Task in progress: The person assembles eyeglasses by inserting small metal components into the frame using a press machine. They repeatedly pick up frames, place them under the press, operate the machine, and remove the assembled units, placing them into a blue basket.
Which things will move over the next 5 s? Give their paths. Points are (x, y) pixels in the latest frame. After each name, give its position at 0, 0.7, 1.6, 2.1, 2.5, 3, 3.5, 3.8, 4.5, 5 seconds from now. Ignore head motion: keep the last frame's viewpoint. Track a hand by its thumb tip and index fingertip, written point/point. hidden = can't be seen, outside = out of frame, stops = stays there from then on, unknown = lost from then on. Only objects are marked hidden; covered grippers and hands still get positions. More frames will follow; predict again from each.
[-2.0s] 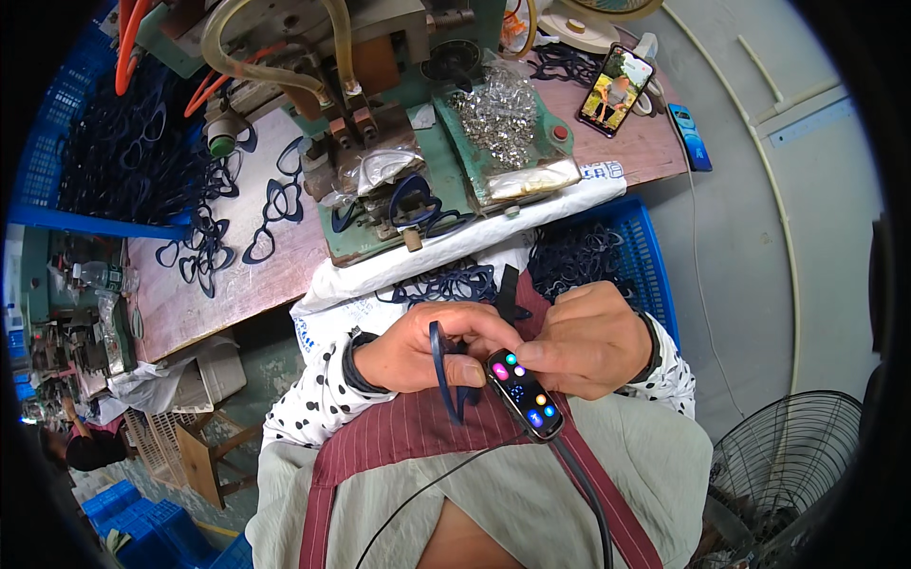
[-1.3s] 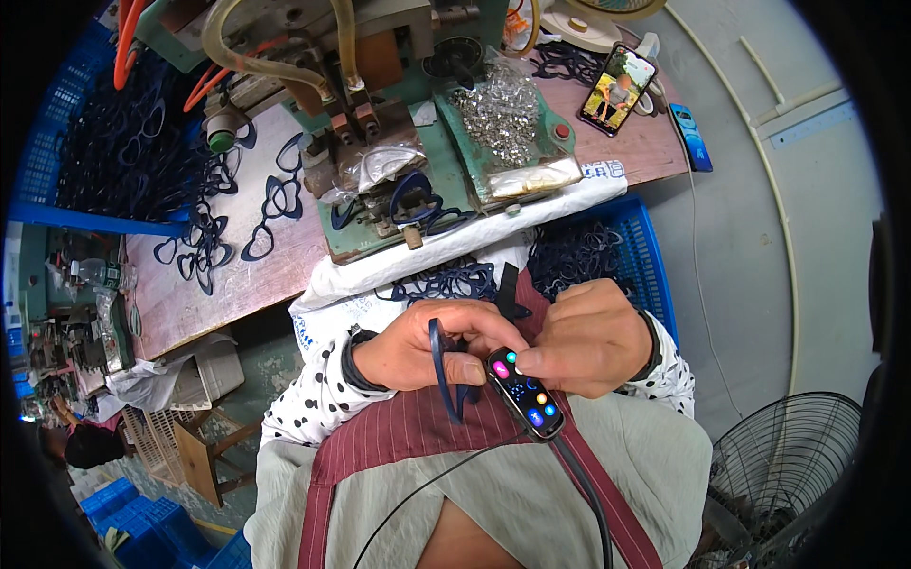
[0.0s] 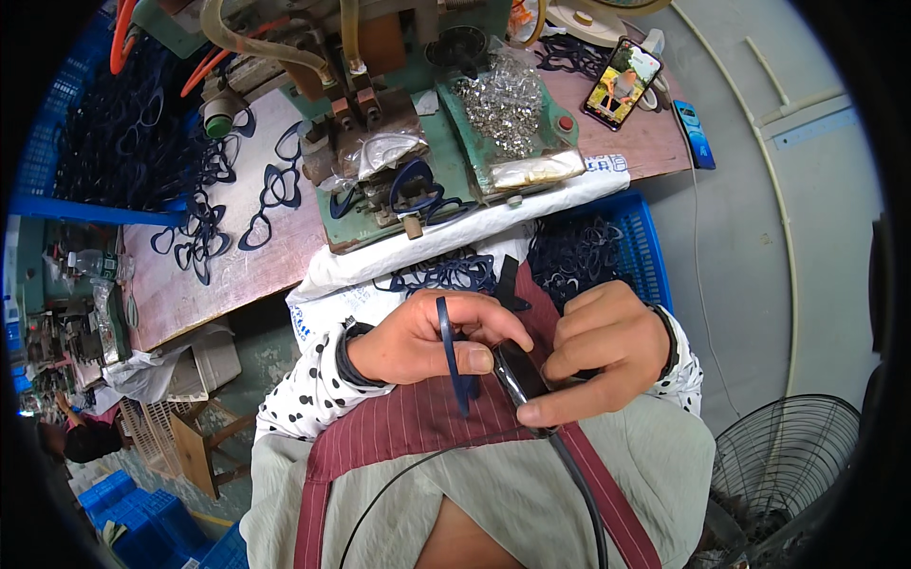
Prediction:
right hand: (544, 394)/(527, 412) (544, 413)/(516, 407) (552, 407)/(523, 418) (553, 405)/(523, 416) (553, 403)/(522, 416) (550, 398)/(519, 406) (540, 390)/(514, 344) (541, 377)/(514, 338) (543, 370)/(509, 337) (542, 364)/(505, 335)

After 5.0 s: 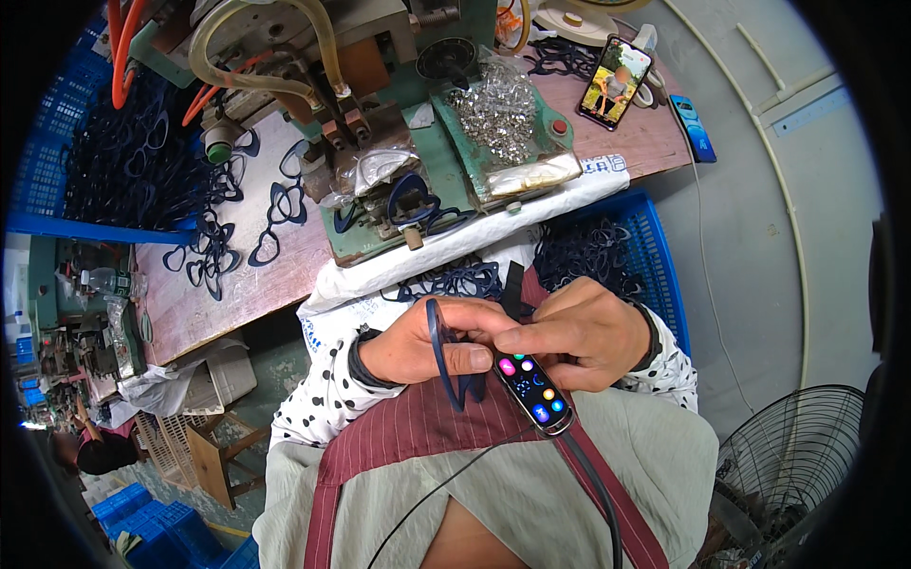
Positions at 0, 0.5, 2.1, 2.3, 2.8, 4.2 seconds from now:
navy heart-shaped eyeglass frame: (443, 354) (456, 364) (295, 445) (288, 410) (300, 336) (325, 271)
left hand: (488, 368)/(520, 341) (472, 355)/(494, 332) (321, 553)/(349, 535) (322, 527)/(352, 512) (290, 313)/(310, 318) (339, 275)/(339, 247)
right hand: (539, 366)/(496, 338) (527, 435)/(515, 425) (639, 493)/(578, 490) (618, 382)/(577, 357) (605, 94)/(617, 93) (497, 124)/(505, 123)

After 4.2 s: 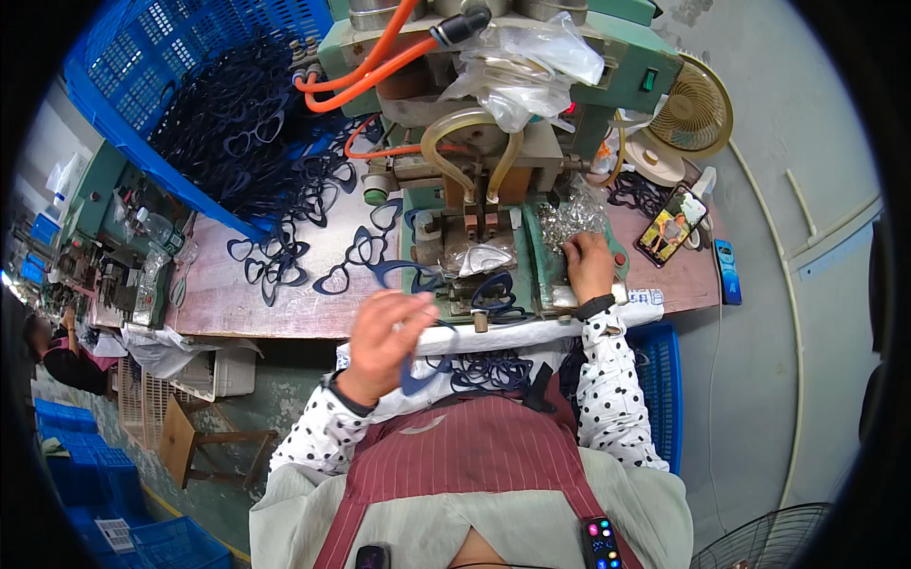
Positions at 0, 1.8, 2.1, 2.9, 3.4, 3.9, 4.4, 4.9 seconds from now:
navy heart-shaped eyeglass frame: (416, 324) (507, 320) (507, 320) (502, 306) hidden hidden hidden hidden
navy heart-shaped eyeglass frame: (349, 262) (349, 262) (348, 261) (327, 258) (338, 297) (335, 312) stops
left hand: (419, 331)/(433, 309) (451, 342)/(454, 329) (323, 292)/(322, 287) (312, 263)/(315, 245) (297, 290)/(298, 281) (309, 305)/(308, 299) (307, 310)/(307, 304) (307, 313)/(307, 307)
right hand: (569, 242)/(575, 243) (584, 250)/(584, 244) (566, 248)/(564, 237) (490, 251)/(505, 218) (645, 229)/(662, 200) (704, 214)/(680, 183) (690, 207)/(666, 182) (692, 211)/(670, 189)

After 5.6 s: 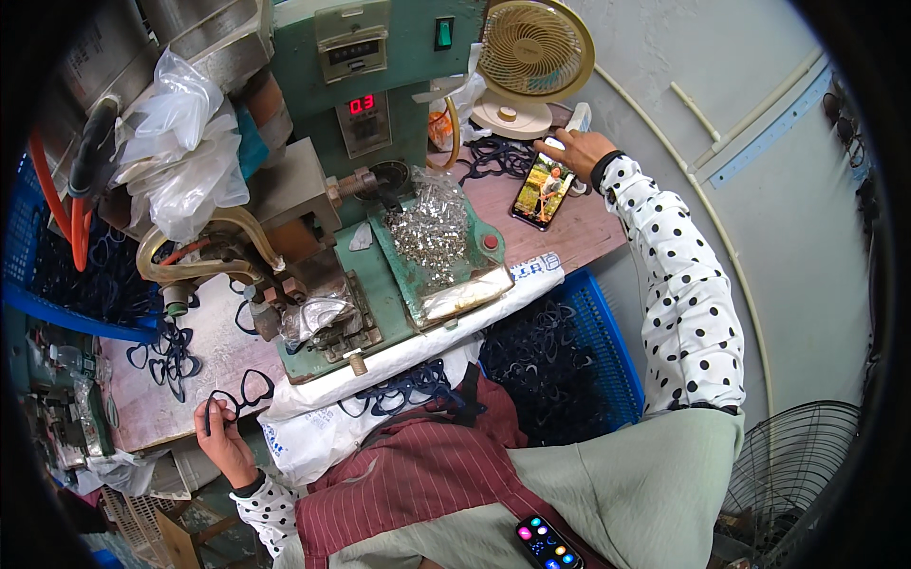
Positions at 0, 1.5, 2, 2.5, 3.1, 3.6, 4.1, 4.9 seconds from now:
navy heart-shaped eyeglass frame: (238, 397) (358, 381) (344, 379) (353, 378) (353, 378) (353, 378) (353, 378) hidden
navy heart-shaped eyeglass frame: hidden hidden hidden hidden (209, 325) (217, 335) (183, 358) (356, 373)
left hand: (211, 406)/(210, 401) (381, 386)/(388, 362) (379, 375)/(374, 350) (226, 354)/(223, 344) (225, 329)/(224, 339) (221, 331)/(214, 337) (166, 325)/(170, 324) (370, 378)/(381, 358)
right hand: (580, 164)/(537, 142) (440, 246)/(441, 242) (447, 239)/(449, 233) (462, 237)/(461, 229) (442, 245)/(439, 237) (350, 298)/(347, 272) (323, 294)/(340, 247) (416, 239)/(421, 212)

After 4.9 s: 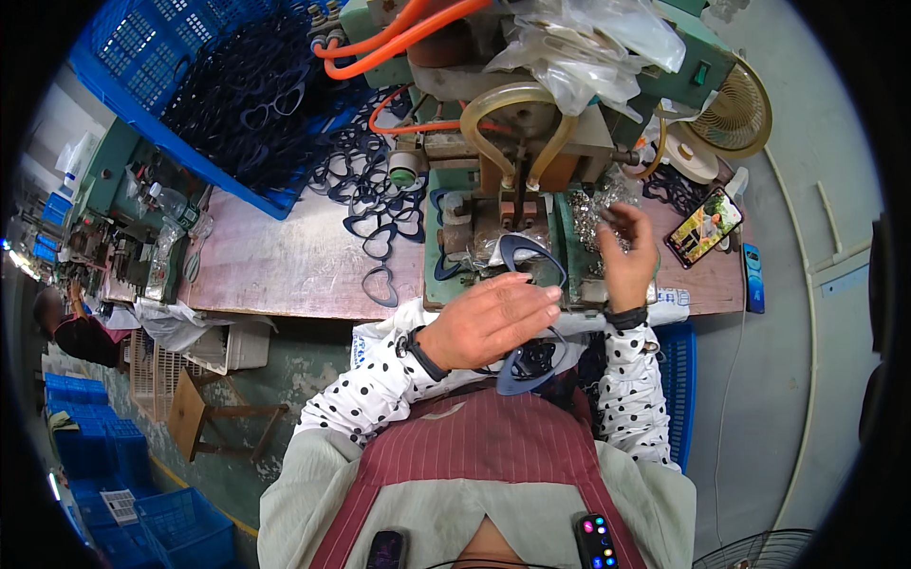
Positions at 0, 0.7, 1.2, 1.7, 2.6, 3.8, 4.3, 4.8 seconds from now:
navy heart-shaped eyeglass frame: (379, 266) (379, 266) (375, 275) (456, 294) (535, 319) stops
left hand: (527, 328)/(554, 312) (511, 330)/(522, 307) (370, 274)/(372, 264) (461, 283)/(488, 270) (532, 336)/(566, 324) (415, 264)/(409, 263) (543, 355)/(540, 359) (474, 323)/(479, 310)
right hand: (599, 227)/(612, 207) (609, 243)/(614, 241) (613, 244)/(614, 235) (574, 238)/(574, 220) (587, 223)/(605, 198) (615, 241)/(619, 238) (616, 240)/(621, 240) (634, 248)/(636, 241)

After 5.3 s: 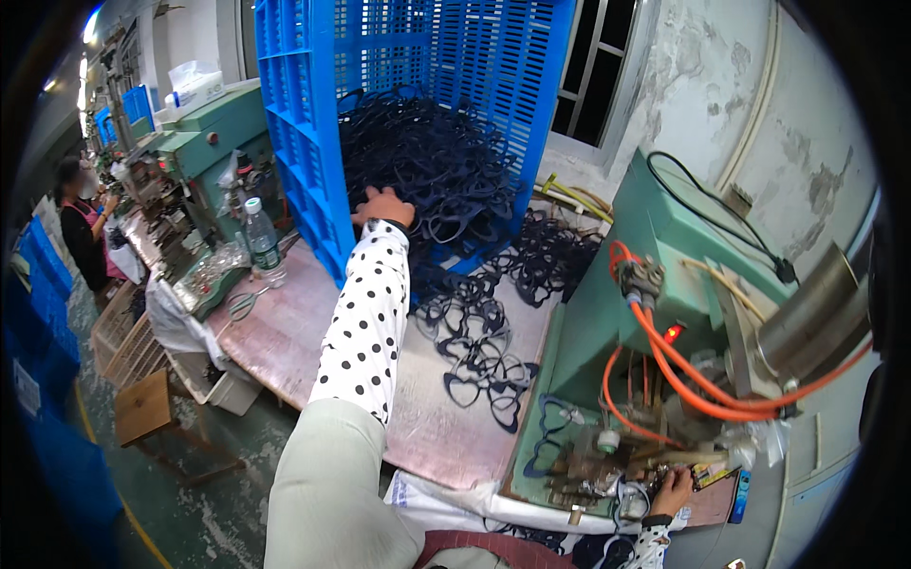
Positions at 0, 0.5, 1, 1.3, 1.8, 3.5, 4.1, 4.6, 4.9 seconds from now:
navy heart-shaped eyeglass frame: hidden hidden hidden hidden (450, 398) (579, 509) stops
bunch of navy eyeglass frames: (406, 206) (387, 230) (468, 317) (477, 368) (493, 388) (493, 388) (487, 360) (476, 364) (481, 398)
left hand: (408, 209)/(386, 192) (393, 228)/(382, 211) (476, 327)/(472, 310) (478, 359)/(480, 352) (477, 423)/(467, 421) (605, 530)/(630, 522) (525, 351)/(516, 348) (505, 369)/(500, 361) (503, 399)/(497, 395)
right hand: (671, 474)/(676, 470) (669, 482)/(672, 479) (669, 463)/(673, 460) (667, 461)/(670, 458) (657, 464)/(660, 459) (651, 479)/(661, 471) (661, 462)/(661, 464) (659, 464)/(662, 461) (642, 470)/(645, 460)

